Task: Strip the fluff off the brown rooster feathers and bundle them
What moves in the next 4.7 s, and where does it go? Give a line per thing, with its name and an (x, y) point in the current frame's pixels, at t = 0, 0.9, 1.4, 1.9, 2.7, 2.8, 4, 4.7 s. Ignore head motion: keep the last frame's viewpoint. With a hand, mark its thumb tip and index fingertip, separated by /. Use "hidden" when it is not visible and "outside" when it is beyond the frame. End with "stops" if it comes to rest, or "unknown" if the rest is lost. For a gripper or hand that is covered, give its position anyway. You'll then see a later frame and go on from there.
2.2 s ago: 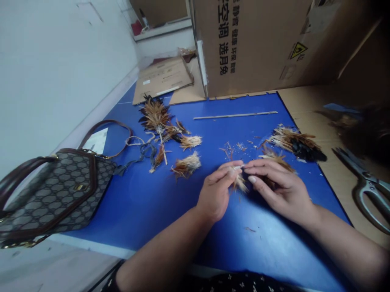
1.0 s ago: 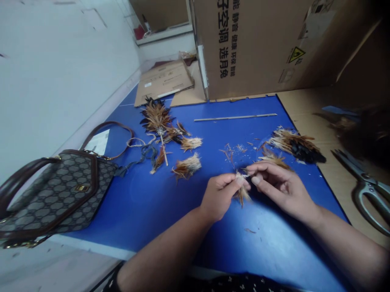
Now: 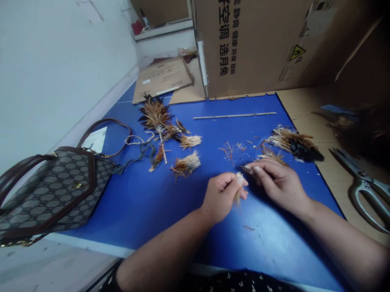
left hand: (243, 177)/(247, 188) (235, 171)/(240, 177) (240, 174)/(245, 177) (240, 173)/(243, 174) (241, 175)/(246, 181) (241, 175)/(246, 181) (241, 174)/(244, 183) (238, 173)/(240, 174)
right hand: (254, 172)/(247, 169) (254, 170)/(255, 175) (249, 180)/(249, 182) (249, 182)/(249, 185) (247, 181)/(245, 183) (246, 182)/(245, 183) (251, 178)/(248, 177) (247, 187)/(245, 187)

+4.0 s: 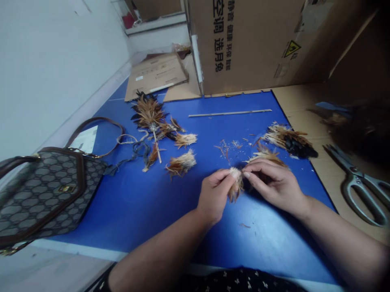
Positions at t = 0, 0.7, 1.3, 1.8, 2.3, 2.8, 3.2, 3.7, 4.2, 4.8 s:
small bundle of brown feathers: (236, 182) (234, 181) (238, 187) (234, 182) (231, 181) (232, 180) (229, 180) (233, 181) (231, 182) (227, 177)
left hand: (237, 172)/(240, 181) (234, 171)/(236, 172) (241, 175)/(242, 184) (236, 172)/(236, 182) (231, 169)/(234, 177) (235, 172)/(236, 179) (228, 166)/(230, 177) (235, 171)/(235, 182) (229, 169)/(233, 177) (226, 165)/(232, 171)
right hand: (247, 175)/(243, 174) (243, 185)/(241, 185) (243, 178)/(241, 178) (242, 181)/(234, 170) (247, 170)/(245, 170) (239, 182)/(240, 186) (248, 171)/(249, 172) (239, 179)/(239, 186) (237, 184)/(238, 191) (237, 186)/(242, 188)

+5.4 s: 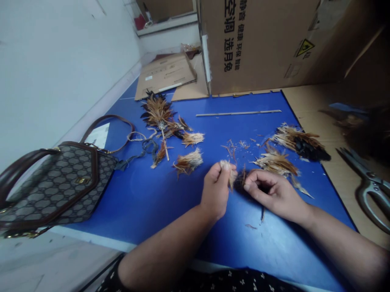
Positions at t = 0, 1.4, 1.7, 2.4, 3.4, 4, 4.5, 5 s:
small bundle of brown feathers: (230, 174) (239, 178) (242, 179) (247, 183) (242, 179) (252, 189) (253, 193) (228, 167)
left hand: (228, 163)/(233, 168) (241, 172)/(241, 184) (243, 175)/(246, 183) (251, 176)/(247, 191) (240, 172)/(246, 181) (251, 177)/(259, 188) (250, 179)/(256, 184) (221, 158)/(224, 158)
right hand: (246, 185)/(250, 193) (243, 192)/(245, 196) (249, 182)/(249, 178) (254, 177)/(248, 173) (248, 181)/(240, 167) (251, 183)/(241, 186) (251, 188)/(251, 198) (269, 201)/(262, 201)

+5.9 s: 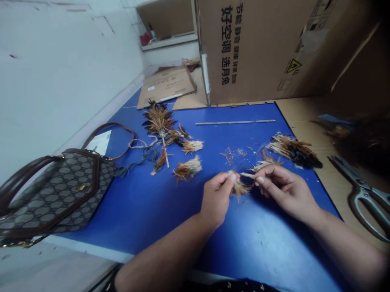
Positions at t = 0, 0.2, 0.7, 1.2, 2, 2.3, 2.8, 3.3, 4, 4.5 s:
small bundle of brown feathers: (238, 183) (240, 186) (243, 190) (244, 193) (248, 196) (248, 199) (249, 200) (248, 199) (246, 196) (248, 199)
left hand: (235, 175)/(239, 177) (239, 178)/(243, 179) (244, 181)/(248, 181) (246, 184)/(250, 190) (248, 185)/(251, 192) (250, 188)/(251, 196) (248, 190)/(247, 201) (249, 191)/(254, 201) (250, 189)/(255, 196) (249, 192)/(258, 193)
right hand: (257, 179)/(257, 180) (251, 184)/(250, 184) (248, 186)/(251, 192) (248, 188)/(253, 198) (252, 185)/(249, 184) (253, 187)/(246, 179) (256, 190)/(244, 184) (256, 190)/(245, 184) (262, 175)/(253, 171) (260, 179)/(251, 173)

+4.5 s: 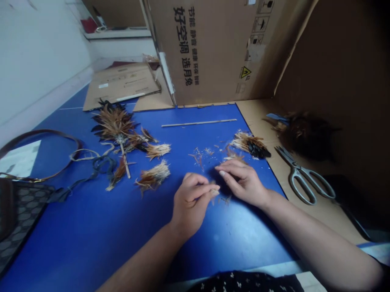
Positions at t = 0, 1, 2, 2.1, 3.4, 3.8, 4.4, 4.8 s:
small bundle of brown feathers: (214, 195) (203, 183) (212, 189) (213, 191) (207, 189) (208, 191) stops
loose bunch of tan feathers: (235, 157) (230, 163) (229, 164) (227, 163) (217, 170) (222, 163) (222, 164) (226, 158)
gray-brown feather tuft: hidden hidden (242, 181) (241, 181) hidden (229, 206) stops
left hand: (215, 188)/(222, 188) (201, 177)/(204, 174) (211, 182)/(216, 183) (214, 184)/(219, 186) (209, 179)/(210, 177) (211, 180)/(214, 181) (210, 180)/(213, 179) (213, 183)/(216, 184)
right hand: (223, 174)/(215, 170) (236, 182)/(226, 183) (245, 160)/(246, 153) (245, 164)/(246, 159) (225, 187)/(216, 185) (221, 180)/(216, 179) (232, 167)/(227, 156) (219, 188)/(214, 185)

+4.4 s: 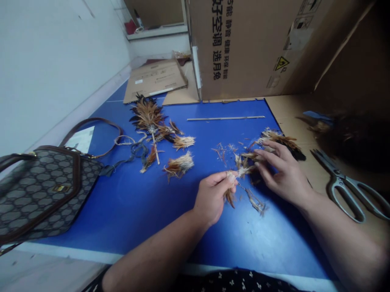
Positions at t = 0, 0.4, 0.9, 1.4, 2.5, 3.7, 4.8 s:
left hand: (236, 176)/(237, 175) (238, 179)/(241, 181) (236, 178)/(239, 173) (237, 178)/(242, 178) (239, 182)/(239, 196) (234, 174)/(238, 183) (230, 172)/(235, 175)
right hand: (259, 166)/(254, 154) (245, 185)/(239, 182) (241, 183)/(239, 185) (241, 182)/(238, 183) (247, 181)/(240, 177) (252, 181)/(253, 186) (252, 200)/(255, 203)

